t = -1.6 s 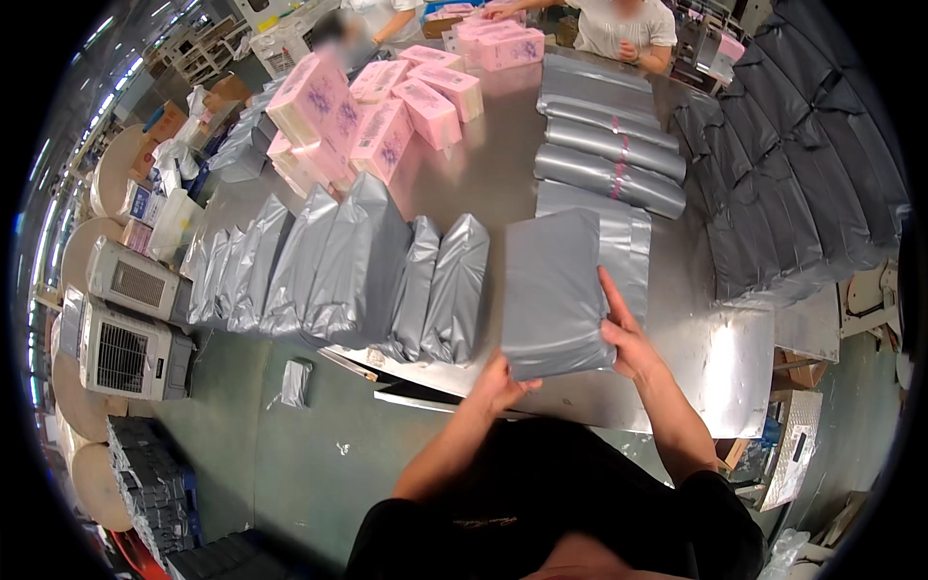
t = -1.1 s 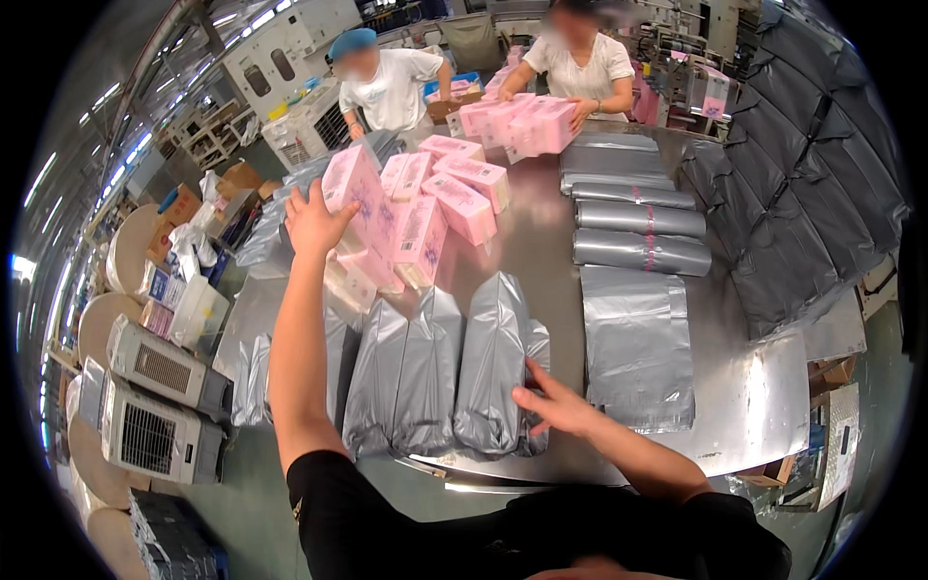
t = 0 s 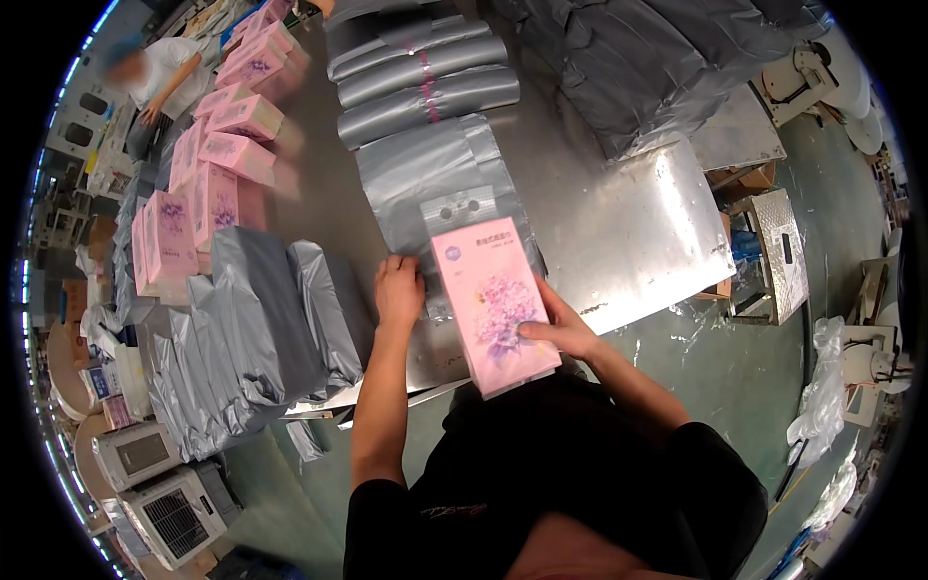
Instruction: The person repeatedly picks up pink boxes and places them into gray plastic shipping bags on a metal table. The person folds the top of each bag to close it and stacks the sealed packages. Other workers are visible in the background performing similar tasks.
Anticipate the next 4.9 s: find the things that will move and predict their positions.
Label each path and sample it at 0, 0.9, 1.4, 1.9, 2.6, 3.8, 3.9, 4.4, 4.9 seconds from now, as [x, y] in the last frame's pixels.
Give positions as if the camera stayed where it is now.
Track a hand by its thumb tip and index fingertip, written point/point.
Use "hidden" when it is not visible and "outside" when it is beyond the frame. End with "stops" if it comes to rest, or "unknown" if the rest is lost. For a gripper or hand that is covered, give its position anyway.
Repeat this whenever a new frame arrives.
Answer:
pink floral tissue box: [494, 304] [477, 320] [499, 365] hidden hidden hidden hidden hidden hidden
gray plastic shipping bag: [435, 196] [440, 191] [479, 283] [461, 225] [467, 228] [451, 227] [446, 229] [448, 235] [308, 281]
left hand: [415, 272]/[413, 263] [412, 282]/[409, 276] [449, 344]/[442, 330] [453, 322]/[451, 323] [479, 317]/[457, 284] [427, 326]/[428, 319] [403, 307]/[410, 307] [407, 269]/[397, 266] [318, 466]/[337, 444]
right hand: [523, 330]/[522, 273] [498, 249]/[493, 238] [533, 319]/[532, 307] [473, 309]/[469, 300] [491, 340]/[485, 336] [537, 279]/[527, 271] [532, 253]/[526, 251] [494, 234]/[493, 213] [319, 326]/[310, 244]

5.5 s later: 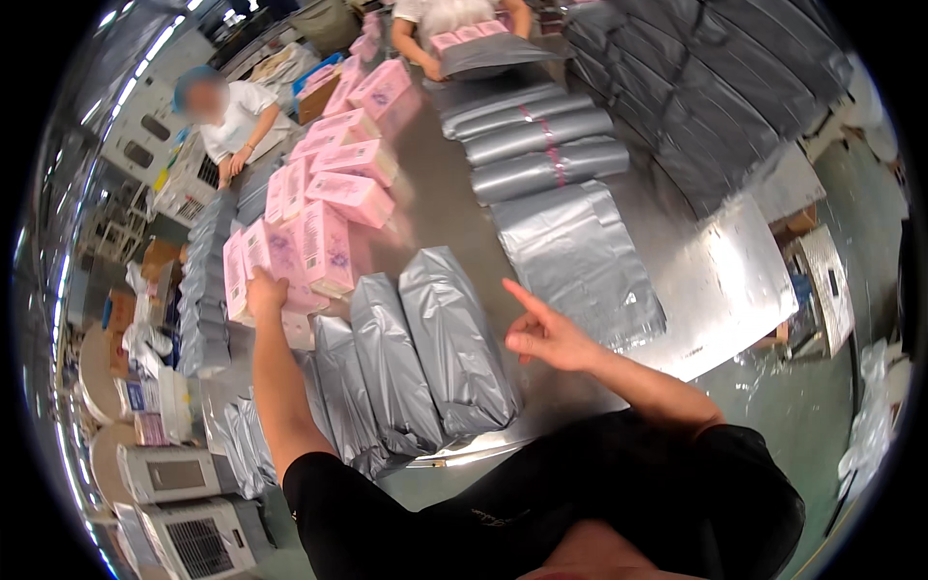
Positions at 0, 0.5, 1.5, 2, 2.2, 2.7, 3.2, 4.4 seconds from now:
pink floral tissue box: [276, 261] [586, 243] [697, 315] [687, 339] [651, 363] [626, 381] [625, 378] hidden
gray plastic shipping bag: [580, 265] [580, 265] [555, 277] [556, 279] [563, 253] [571, 263] [577, 266] [580, 284]
left hand: [280, 282]/[258, 278] [538, 325]/[506, 258] [517, 288]/[496, 281] [537, 315]/[520, 300] [561, 329]/[551, 314] [556, 328]/[556, 323] [576, 353]/[574, 346] [571, 381]/[571, 374]
right hand: [507, 347]/[506, 290] [682, 309]/[640, 267] [720, 305]/[705, 288] [713, 328]/[697, 296] [672, 357]/[663, 310] [643, 380]/[644, 331] [645, 322]/[645, 314] [593, 384]/[584, 377]

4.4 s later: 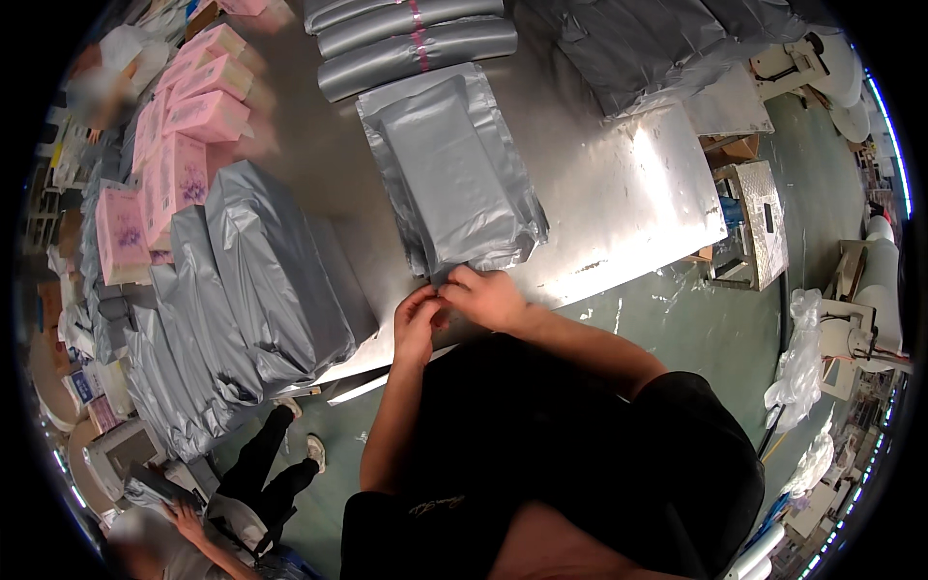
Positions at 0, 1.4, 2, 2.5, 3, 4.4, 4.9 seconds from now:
gray plastic shipping bag: [452, 181] [457, 200] [353, 242] [274, 296] stops
pink floral tissue box: [207, 117] [207, 117] [207, 117] [190, 139] [220, 78] [488, 302] [483, 291]
gray plastic shipping bag: hidden [430, 133] [430, 133] [430, 133] [430, 133] [450, 156] [453, 135]
left hand: [436, 296]/[439, 287] [433, 252]/[442, 235] [473, 353]/[478, 340] [248, 105]/[226, 108] [181, 39]/[179, 45] [416, 253]/[419, 238] [411, 239]/[409, 231]
right hand: [459, 302]/[448, 293] [513, 200]/[488, 199] [387, 273]/[388, 223] [520, 165]/[518, 157] [516, 138]/[513, 123] [524, 340]/[528, 292] [509, 211]/[507, 201]

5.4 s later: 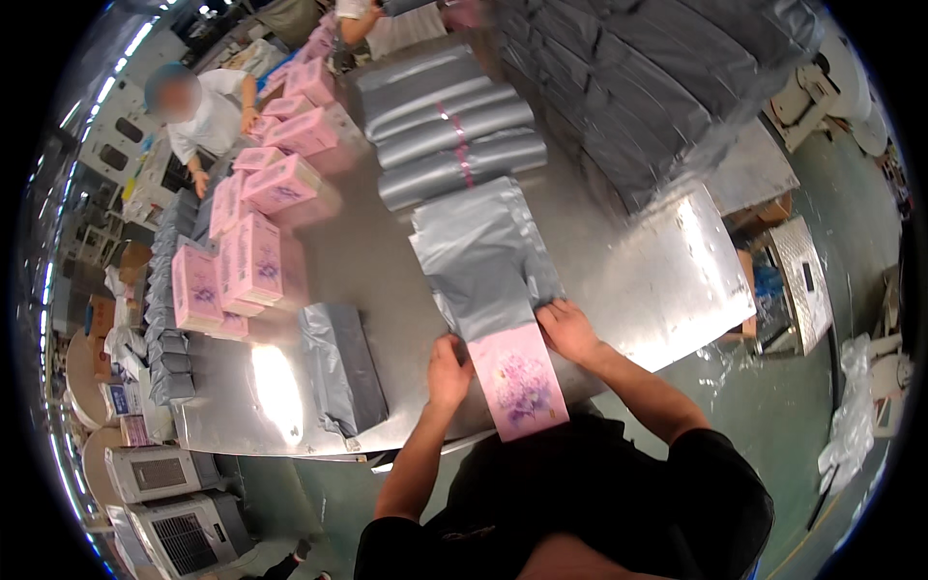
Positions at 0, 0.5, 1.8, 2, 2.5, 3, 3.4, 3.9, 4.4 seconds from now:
gray plastic shipping bag: [484, 275] [498, 281] [493, 286] [496, 282] [459, 312] [358, 347] [344, 354] stops
pink floral tissue box: [197, 287] [197, 287] [197, 287] [197, 287] [197, 287] [196, 284] [278, 261] [533, 383] [528, 385]
gray plastic shipping bag: hidden hidden hidden hidden [465, 267] [465, 267] [465, 267] [488, 261] [488, 254]
left hand: [468, 353]/[459, 341] [487, 369]/[481, 370] [467, 377]/[480, 367] [459, 355]/[461, 350] [445, 378]/[445, 375] [199, 309]/[169, 309] [253, 313]/[250, 297] [476, 342]/[475, 333] [469, 341]/[467, 336]
right hand: [544, 328]/[543, 318] [558, 362]/[566, 355] [574, 351]/[556, 342] [561, 317]/[559, 316] [489, 326]/[490, 292] [378, 382]/[391, 341] [446, 323]/[446, 296] [557, 405]/[562, 351] [552, 314]/[546, 302]

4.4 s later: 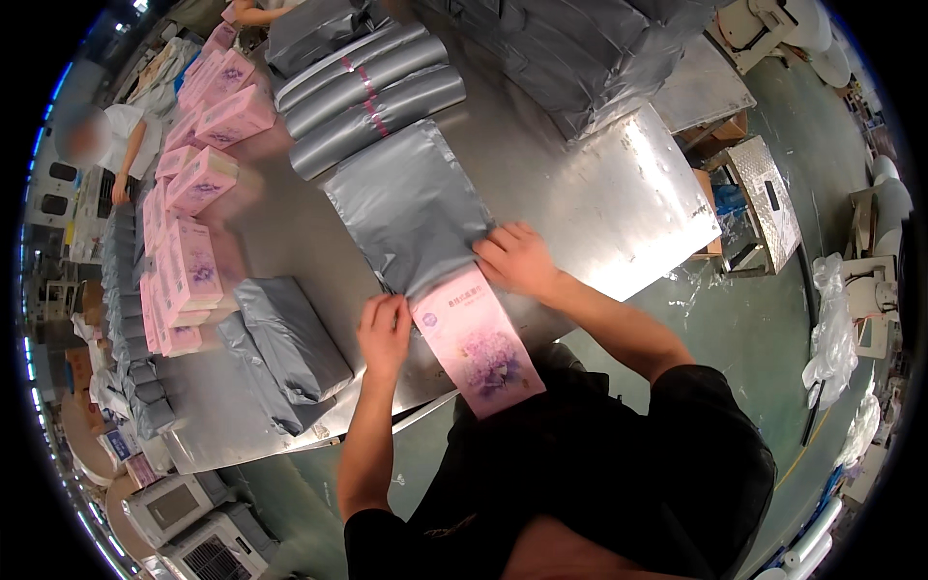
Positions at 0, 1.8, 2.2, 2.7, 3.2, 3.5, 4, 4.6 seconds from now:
gray plastic shipping bag: [410, 207] [412, 237] [402, 220] [374, 253] [299, 321] [288, 329] stops
pink floral tissue box: [193, 264] [193, 264] [193, 264] [193, 264] [190, 262] [199, 261] [191, 235] [549, 278]
gray plastic shipping bag: hidden hidden hidden [426, 230] [426, 230] [426, 230] [426, 230] [422, 262]
left hand: [405, 306]/[402, 301] [404, 339]/[414, 326] [360, 298]/[369, 299] [382, 328]/[405, 321] [201, 290]/[176, 285] [205, 283]/[185, 279] [174, 283]/[161, 271] [403, 217]/[393, 210]
right hand: [490, 261]/[481, 249] [519, 288]/[490, 290] [471, 230]/[471, 234] [397, 286]/[405, 246] [316, 364]/[324, 314] [302, 355]/[307, 310] [394, 274]/[393, 245] [579, 309]/[577, 274]

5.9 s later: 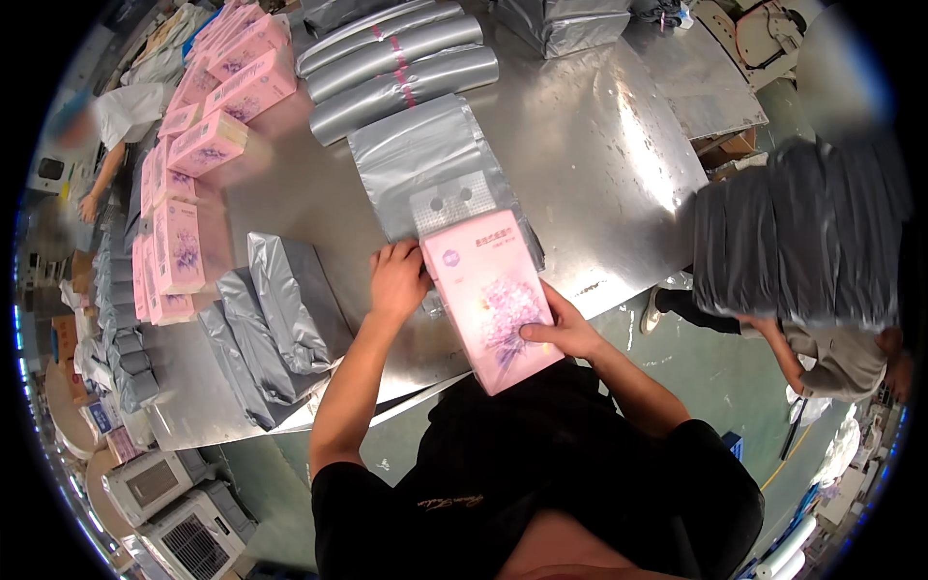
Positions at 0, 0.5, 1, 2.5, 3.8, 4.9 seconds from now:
gray plastic shipping bag: [432, 174] [440, 177] [435, 169] [437, 219] [428, 214] [333, 356]
left hand: [427, 269]/[423, 256] [420, 264]/[420, 259] [418, 249]/[413, 242] [445, 319]/[445, 323] [398, 275]/[400, 276] [365, 395]/[313, 375]
right hand: [525, 333]/[521, 276] [513, 347]/[518, 285] [495, 226]/[495, 217] [457, 290]/[457, 285] [485, 221]/[484, 218] [426, 212]/[429, 185]

